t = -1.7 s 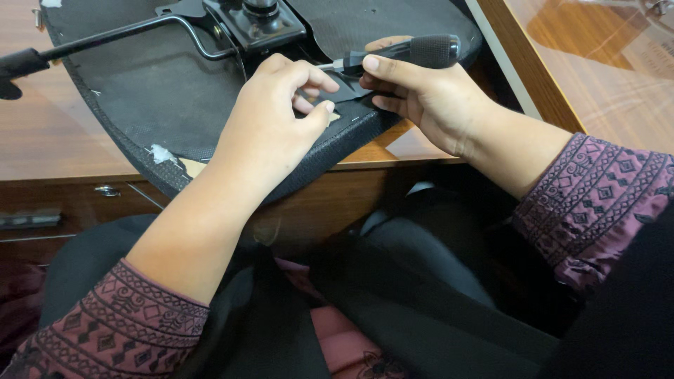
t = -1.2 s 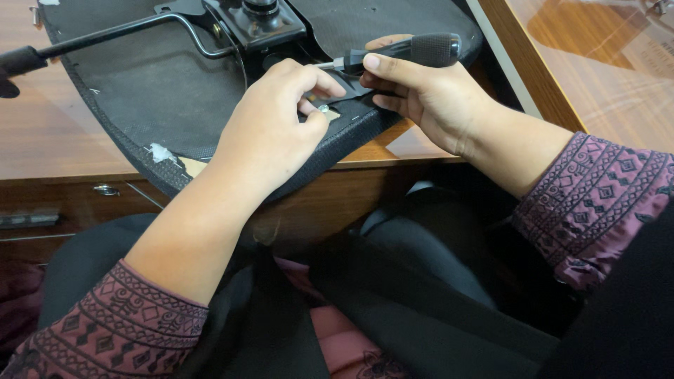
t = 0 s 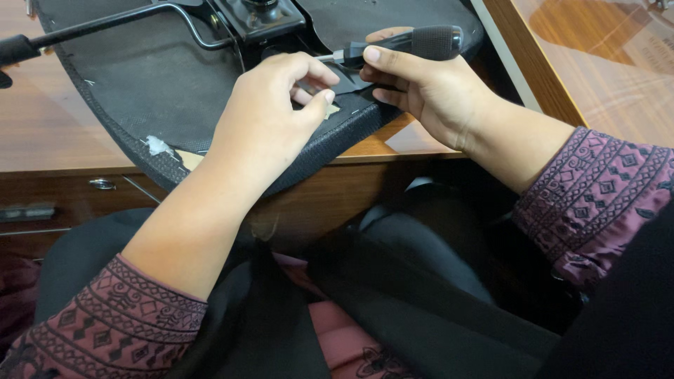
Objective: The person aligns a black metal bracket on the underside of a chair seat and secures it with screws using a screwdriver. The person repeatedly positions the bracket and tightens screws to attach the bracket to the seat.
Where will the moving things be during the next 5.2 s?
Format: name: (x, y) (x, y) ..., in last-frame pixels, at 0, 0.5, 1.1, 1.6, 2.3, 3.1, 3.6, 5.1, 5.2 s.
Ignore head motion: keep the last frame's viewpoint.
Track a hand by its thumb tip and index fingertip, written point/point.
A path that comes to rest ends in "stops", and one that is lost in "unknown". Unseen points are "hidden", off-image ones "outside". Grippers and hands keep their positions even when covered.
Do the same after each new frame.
black-handled screwdriver: (403, 46) (403, 46) (394, 46) (352, 9) (300, 8) (279, 46) (263, 62) (289, 69) (294, 70)
left hand: (327, 97)/(330, 84) (331, 104)/(331, 90) (329, 103)/(328, 87) (328, 105)/(303, 59) (285, 90)/(272, 27) (306, 72)/(249, 9) (301, 86)/(247, 41) (327, 82)/(272, 36) (312, 79)/(274, 43)
right hand: (373, 57)/(366, 49) (374, 55)/(365, 46) (362, 74)/(363, 44) (330, 55)/(321, 21) (295, 43)/(281, 0) (274, 77)/outside (266, 97)/(257, 14) (290, 95)/(283, 41) (292, 94)/(280, 41)

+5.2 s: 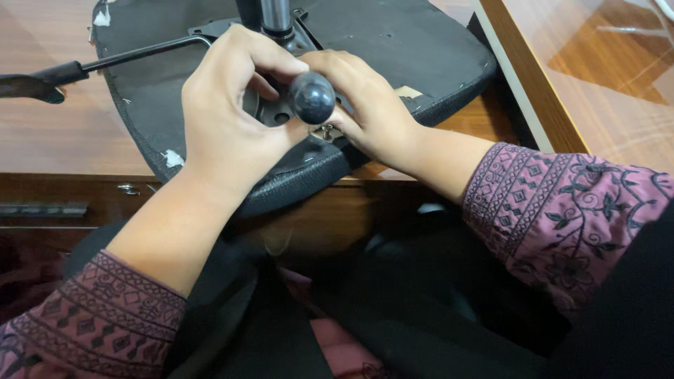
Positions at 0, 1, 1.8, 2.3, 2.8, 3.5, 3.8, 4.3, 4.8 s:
black-handled screwdriver: (311, 98) (298, 119) (318, 91) (332, 118) (317, 118) (300, 142) (300, 142) (316, 151) (315, 153)
left hand: (327, 105)/(293, 75) (336, 120)/(324, 98) (317, 102)/(311, 64) (316, 114)/(317, 85) (318, 120)/(307, 97) (303, 146)/(292, 120) (296, 151)/(306, 117) (303, 167)/(330, 129) (312, 171)/(326, 134)
right hand: (308, 116)/(299, 69) (312, 119)/(301, 73) (305, 112)/(299, 77) (296, 116)/(300, 82) (298, 113)/(306, 80) (304, 136)/(286, 112) (304, 132)/(286, 108) (298, 147)/(292, 102) (302, 143)/(295, 108)

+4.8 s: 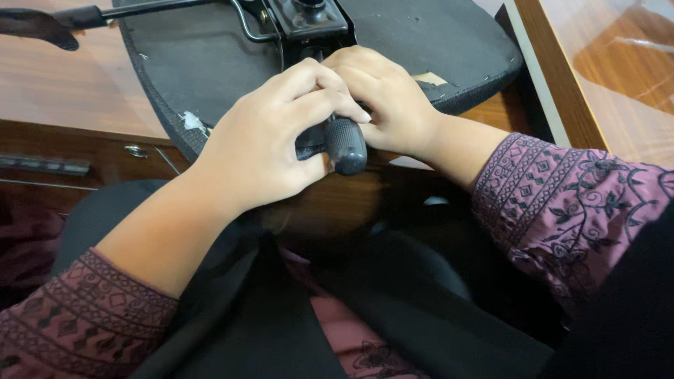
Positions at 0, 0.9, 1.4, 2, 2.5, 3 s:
black-handled screwdriver: (342, 137) (352, 99) (355, 108) (363, 93) (364, 79) (370, 87)
left hand: (336, 156)/(357, 118) (339, 110)/(359, 75) (359, 128)/(372, 93) (351, 105)/(369, 76) (351, 92)/(346, 60) (354, 104)/(361, 55)
right hand: (325, 127)/(321, 89) (337, 105)/(346, 66) (339, 95)/(338, 60) (375, 58)/(362, 67) (366, 53)/(355, 73) (365, 73)/(366, 65)

